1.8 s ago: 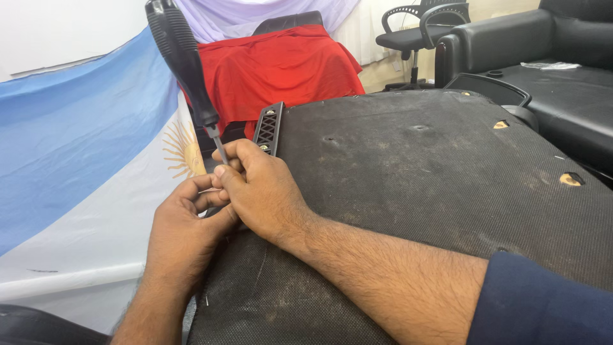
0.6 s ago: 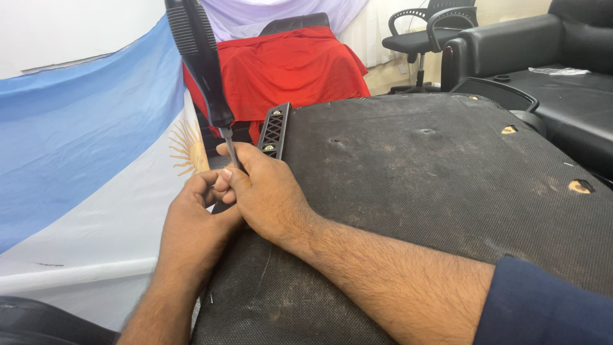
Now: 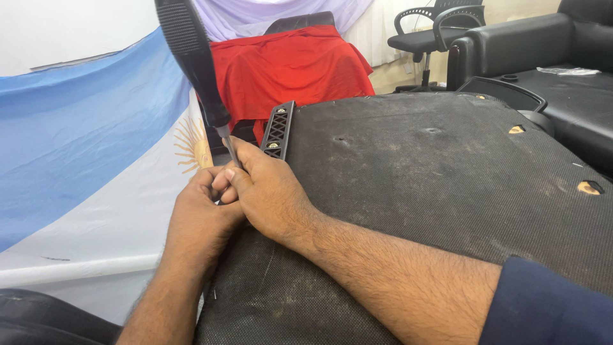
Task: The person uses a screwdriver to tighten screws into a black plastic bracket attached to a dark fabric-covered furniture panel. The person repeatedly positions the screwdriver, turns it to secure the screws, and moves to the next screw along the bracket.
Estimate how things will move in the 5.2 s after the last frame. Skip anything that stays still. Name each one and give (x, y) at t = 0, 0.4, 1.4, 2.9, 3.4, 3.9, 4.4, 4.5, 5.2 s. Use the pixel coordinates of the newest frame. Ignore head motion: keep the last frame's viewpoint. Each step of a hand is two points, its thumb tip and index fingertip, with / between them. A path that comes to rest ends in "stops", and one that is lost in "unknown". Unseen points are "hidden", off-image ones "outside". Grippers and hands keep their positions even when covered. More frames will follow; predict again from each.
black-handled screwdriver: (205, 86) (223, 87) (213, 89) (211, 92) (218, 89) (195, 95) (211, 92) (218, 90) (209, 91)
right hand: (231, 169)/(225, 142) (236, 169)/(228, 156) (233, 169)/(229, 153) (232, 166)/(227, 159) (233, 163)/(228, 154) (232, 167)/(225, 159) (234, 165)/(230, 158) stops

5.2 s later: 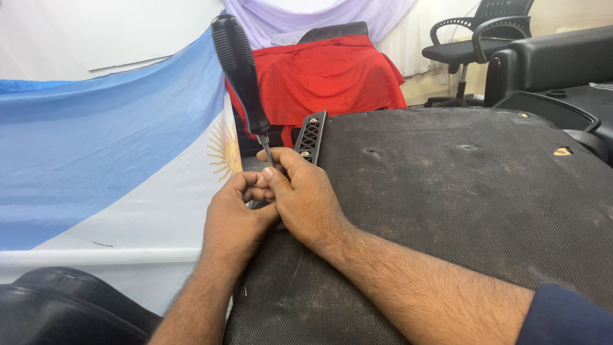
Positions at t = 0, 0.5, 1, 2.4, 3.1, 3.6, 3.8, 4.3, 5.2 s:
black-handled screwdriver: (250, 100) (252, 99) (275, 98) (249, 98) (248, 97) (262, 98) (269, 98) (241, 104) (256, 97)

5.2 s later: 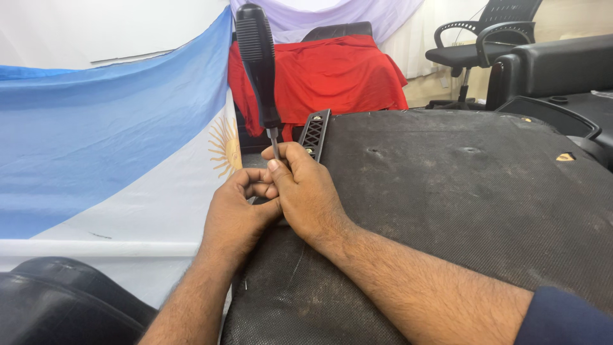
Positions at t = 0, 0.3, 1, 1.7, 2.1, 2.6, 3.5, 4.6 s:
black-handled screwdriver: (264, 93) (277, 93) (267, 93) (261, 93) (268, 92) (253, 98) (265, 97) (259, 95)
right hand: (275, 162)/(268, 160) (274, 162)/(270, 157) (270, 165)/(267, 143) (269, 168)/(266, 139) (273, 164)/(268, 140) (276, 166)/(269, 153) (278, 164)/(268, 150) (280, 161)/(267, 146)

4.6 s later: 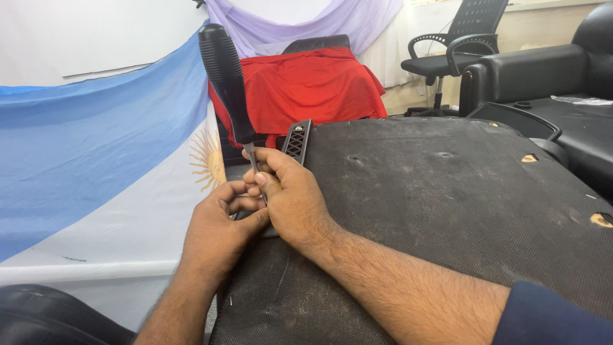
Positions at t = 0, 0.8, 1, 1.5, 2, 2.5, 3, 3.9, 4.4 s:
black-handled screwdriver: (237, 107) (237, 106) (233, 106) (224, 110) (232, 106) (230, 106) (245, 105) (237, 104) (242, 104)

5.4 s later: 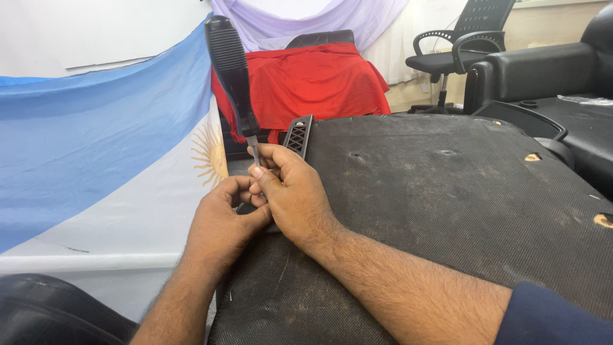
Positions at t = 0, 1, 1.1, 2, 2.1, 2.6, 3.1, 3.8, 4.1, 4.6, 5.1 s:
black-handled screwdriver: (240, 102) (259, 97) (254, 98) (244, 96) (246, 96) (233, 95) (241, 93) (254, 94) (244, 97) (251, 97) (256, 98)
left hand: (275, 205)/(263, 190) (261, 206)/(256, 184) (261, 209)/(256, 183) (269, 202)/(254, 189) (270, 200)/(252, 191) (266, 202)/(255, 180) (267, 202)/(255, 164) (270, 204)/(257, 173) (270, 203)/(252, 176) (266, 207)/(255, 180) (273, 203)/(255, 187)
right hand: (254, 167)/(250, 151) (252, 172)/(249, 148) (252, 174)/(248, 146) (250, 173)/(247, 153) (253, 173)/(248, 153) (251, 169)/(248, 149) (262, 169)/(250, 140) (257, 165)/(248, 140) (260, 163)/(250, 136) (260, 168)/(249, 148) (250, 169)/(249, 149)

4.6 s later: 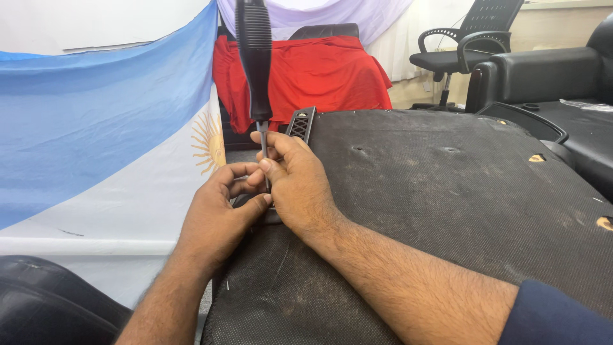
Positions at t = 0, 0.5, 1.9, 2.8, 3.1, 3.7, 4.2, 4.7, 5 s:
black-handled screwdriver: (259, 86) (264, 88) (248, 92) (263, 86) (278, 89) (262, 87) (262, 89) (281, 87) (304, 73)
left hand: (269, 199)/(259, 172) (276, 196)/(258, 179) (277, 195)/(262, 186) (279, 195)/(255, 184) (271, 207)/(265, 173) (275, 193)/(257, 180) (269, 202)/(257, 171) (281, 195)/(256, 179) (286, 187)/(261, 161)
right hand: (265, 159)/(254, 138) (255, 160)/(254, 140) (254, 164)/(252, 147) (256, 156)/(254, 142) (264, 152)/(258, 136) (255, 159)/(252, 143) (257, 158)/(254, 140) (268, 152)/(264, 128) (279, 135)/(275, 115)

